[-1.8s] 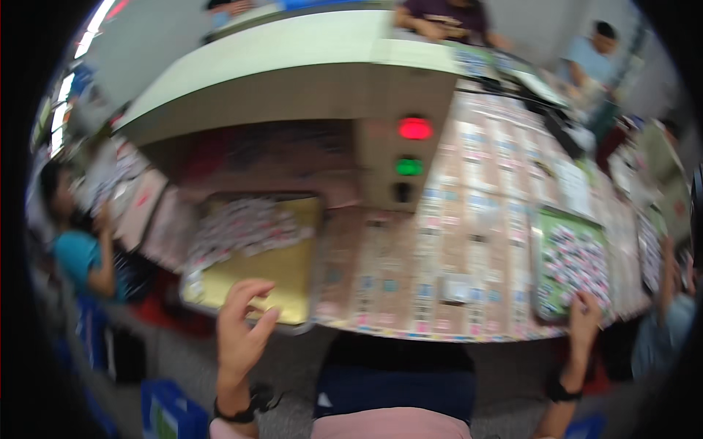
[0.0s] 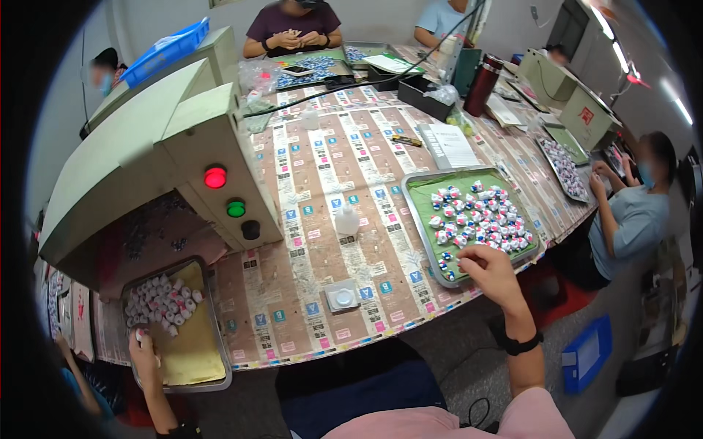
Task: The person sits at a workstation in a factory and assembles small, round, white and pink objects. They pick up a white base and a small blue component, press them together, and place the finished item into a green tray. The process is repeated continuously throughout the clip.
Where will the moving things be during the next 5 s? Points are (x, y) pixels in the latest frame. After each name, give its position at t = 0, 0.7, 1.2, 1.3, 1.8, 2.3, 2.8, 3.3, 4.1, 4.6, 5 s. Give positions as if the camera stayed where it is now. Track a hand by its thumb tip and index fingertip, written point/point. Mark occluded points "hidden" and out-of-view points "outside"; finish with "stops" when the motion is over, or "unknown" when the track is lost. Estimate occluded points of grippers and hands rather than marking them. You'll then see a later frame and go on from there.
white and pink round base: hidden (172, 341) (268, 352) (284, 355) (306, 358) (324, 352) (330, 359) (350, 339) (440, 239) stops
handful of white and pink round bases: (141, 336) (185, 354) (273, 377) (288, 381) (306, 384) (311, 365) (315, 370) (315, 361) (299, 388) stops
small blue component: (458, 261) (412, 296) (371, 296) (364, 298) (349, 297) (342, 342) (343, 352) (362, 336) hidden hidden hidden
small blue component: hidden hidden hidden hidden hidden hidden hidden hidden (449, 260) (419, 289) (373, 316)
left hand: (146, 334)/(147, 333) (158, 338)/(175, 331) (259, 350)/(282, 341) (275, 353)/(298, 346) (305, 360)/(317, 345) (328, 360)/(329, 341) (341, 366)/(334, 347) (333, 361)/(331, 341) (296, 360)/(306, 347) (300, 359)/(314, 341) (304, 358)/(316, 340)
right hand: (462, 264)/(458, 259) (416, 302)/(413, 292) (378, 302)/(372, 291) (371, 302)/(366, 294) (355, 298)/(352, 293) (350, 343)/(346, 333) (350, 356)/(345, 346) (376, 336)/(372, 328) (455, 262)/(451, 253) (419, 298)/(416, 285) (377, 325)/(370, 312)

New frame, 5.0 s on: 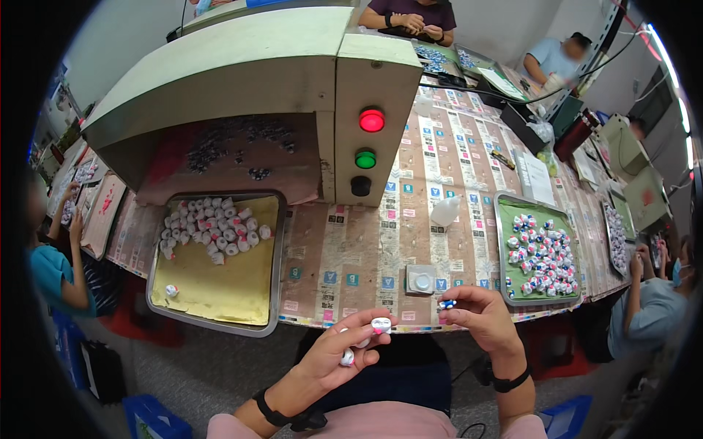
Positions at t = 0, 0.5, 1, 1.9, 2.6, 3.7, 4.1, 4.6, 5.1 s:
white and pink round base: (381, 325) (373, 327) (374, 326) (389, 332) (509, 273) hidden hidden hidden hidden
handful of white and pink round bases: (350, 352) (349, 352) (348, 353) (358, 338) (363, 353) (350, 358) (345, 360) (347, 363) (360, 349)
small blue component: (448, 304) (440, 290) (425, 279) (400, 331) (517, 273) hidden hidden hidden hidden
small blue component: hidden hidden hidden hidden hidden (472, 296) (437, 287) (424, 279) (412, 322)
left hand: (371, 326)/(384, 311) (365, 326)/(377, 314) (367, 328)/(379, 314) (388, 339)/(391, 321) (372, 319)/(385, 331) (368, 328)/(384, 315) (366, 330)/(377, 318) (366, 334)/(379, 320) (382, 335)/(388, 315)
right hand: (450, 313)/(445, 300) (443, 297)/(440, 287) (431, 283)/(429, 277) (409, 335)/(405, 325) (513, 280)/(514, 274) (471, 301)/(472, 289) (441, 292)/(440, 283) (433, 282)/(429, 276) (420, 326)/(418, 314)

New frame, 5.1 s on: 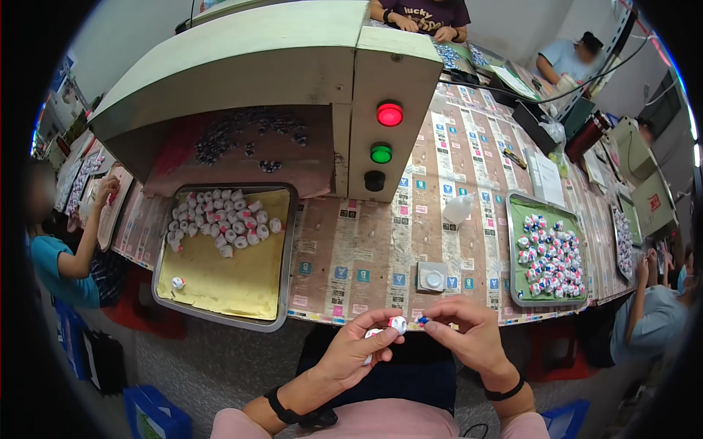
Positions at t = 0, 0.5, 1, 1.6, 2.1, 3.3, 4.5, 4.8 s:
white and pink round base: (398, 324) (403, 331) (418, 330) (522, 275) (522, 275) (522, 275) hidden hidden
white and pink round base: hidden (375, 337) (388, 339) (381, 333) (381, 329) (390, 331) (417, 333) (432, 335)
handful of white and pink round bases: (369, 346) hidden hidden (360, 362) (354, 359) (359, 361) hidden hidden
small blue component: hidden (521, 294) (521, 294) (521, 294) (523, 290) (434, 278) (424, 336) (435, 339)
left hand: (392, 332)/(398, 312) (400, 340)/(403, 321) (409, 341)/(412, 317) (383, 334)/(392, 322) (376, 328)/(390, 313) (384, 331)/(398, 318) (413, 339)/(416, 325) (425, 339)/(432, 321)
right hand: (430, 324)/(428, 312) (420, 337)/(419, 325) (443, 332)/(442, 321) (524, 286)/(528, 281) (524, 288)/(521, 282) (442, 281)/(442, 275) (426, 341)/(432, 334) (445, 338)/(448, 336)

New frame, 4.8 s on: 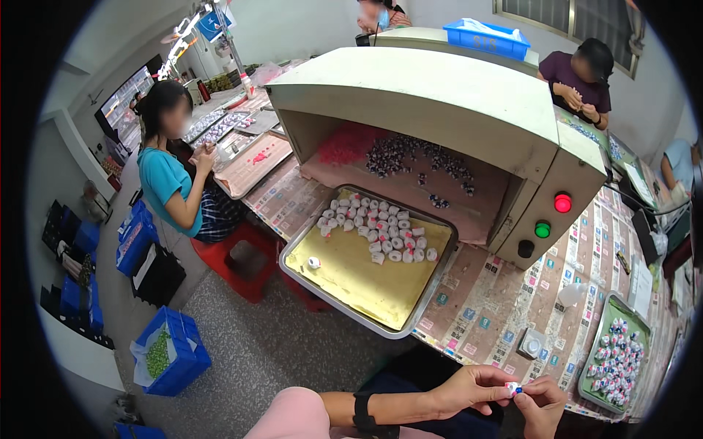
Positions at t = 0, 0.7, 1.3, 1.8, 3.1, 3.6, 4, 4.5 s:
white and pink round base: (513, 389) (590, 365) hidden hidden hidden hidden hidden hidden
handful of white and pink round bases: hidden (462, 393) (452, 402) (438, 411) hidden hidden hidden hidden
small blue component: (518, 390) (601, 366) hidden hidden hidden hidden hidden hidden
left hand: (507, 389)/(517, 378) (481, 368)/(488, 376) (475, 384)/(479, 387) (462, 395)/(471, 394) unknown
right hand: (521, 395)/(524, 393) (592, 372)/(597, 367) (601, 355)/(606, 340) (599, 356)/(610, 339) (573, 392)/(578, 382) (550, 425)/(556, 418) (535, 433)/(538, 422) (498, 438)/(499, 431)

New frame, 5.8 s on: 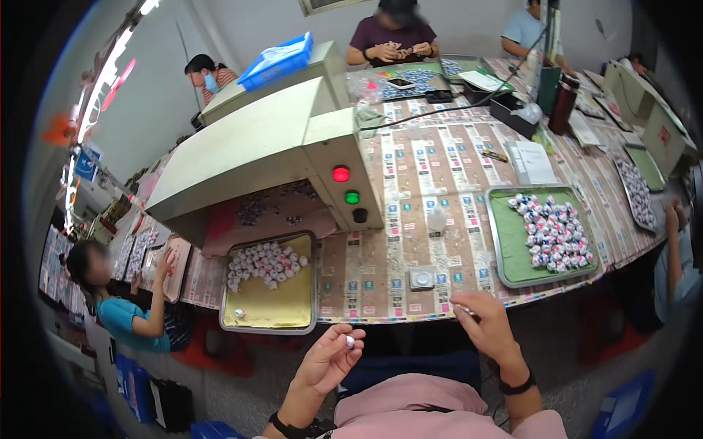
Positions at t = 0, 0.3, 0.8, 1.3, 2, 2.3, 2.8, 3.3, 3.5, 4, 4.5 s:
handful of white and pink round bases: (349, 342) (373, 330) (293, 321) (259, 328) (257, 336) (255, 333) (274, 339) (297, 344) (319, 347) (347, 341) (335, 329)
handful of small blue components: hidden hidden hidden hidden hidden hidden hidden (465, 308) (493, 289) (515, 252) (513, 265)
left hand: (342, 337)/(346, 328) (367, 330)/(380, 320) (289, 320)/(290, 311) (257, 328)/(256, 320) (258, 335)/(257, 327) (254, 334)/(254, 326) (255, 339)/(256, 330) (295, 344)/(297, 334) (315, 346)/(319, 335) (343, 339)/(348, 330) (332, 327)/(337, 317)
right hand: (458, 314)/(455, 304) (460, 290)/(457, 282) (350, 327)/(346, 316) (306, 230)/(312, 209) (287, 206)/(296, 192) (295, 208)/(303, 199) (280, 205)/(283, 216) (470, 281)/(458, 287) (497, 267)/(488, 271) (506, 252)/(510, 248) (532, 253)/(526, 242)

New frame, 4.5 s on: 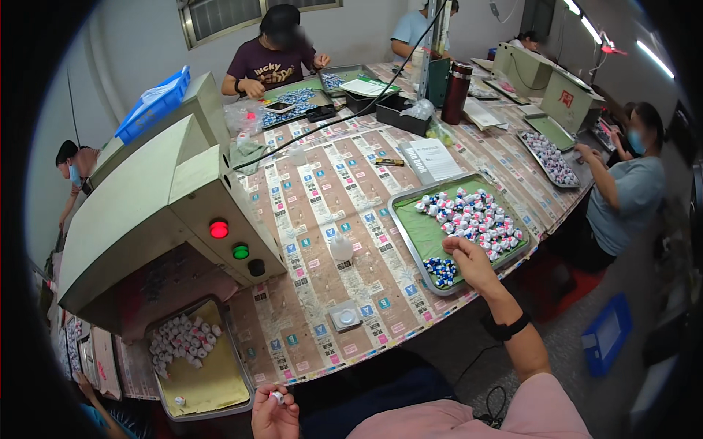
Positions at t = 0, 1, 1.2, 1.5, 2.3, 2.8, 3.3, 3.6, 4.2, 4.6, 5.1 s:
handful of white and pink round bases: (277, 397) (285, 392) (275, 387) (248, 387) (250, 406) (253, 401) (258, 402) (258, 402) (257, 404) (257, 402) (252, 406)
small white squeeze bottle: (342, 249) (342, 249) (342, 249) (342, 249) (366, 279) (398, 312) (378, 311) (375, 309) (372, 309) (371, 282) (340, 268)
left hand: (273, 397)/(273, 384) (279, 393)/(280, 382) (270, 387)/(271, 374) (246, 389)/(243, 372) (246, 409)/(246, 392) (248, 403)/(246, 387) (254, 403)/(253, 387) (253, 404)/(252, 389) (253, 406)/(252, 389) (253, 404)/(250, 388) (249, 409)/(248, 391)
right hand: (455, 251)/(445, 242) (455, 267)/(451, 258) (461, 266)/(458, 259) (447, 259)/(445, 252) (362, 282)/(363, 267) (396, 320)/(397, 300) (387, 319)/(378, 301) (387, 315)/(375, 300) (387, 314)/(375, 302) (370, 292)/(369, 273) (372, 270)/(373, 251)

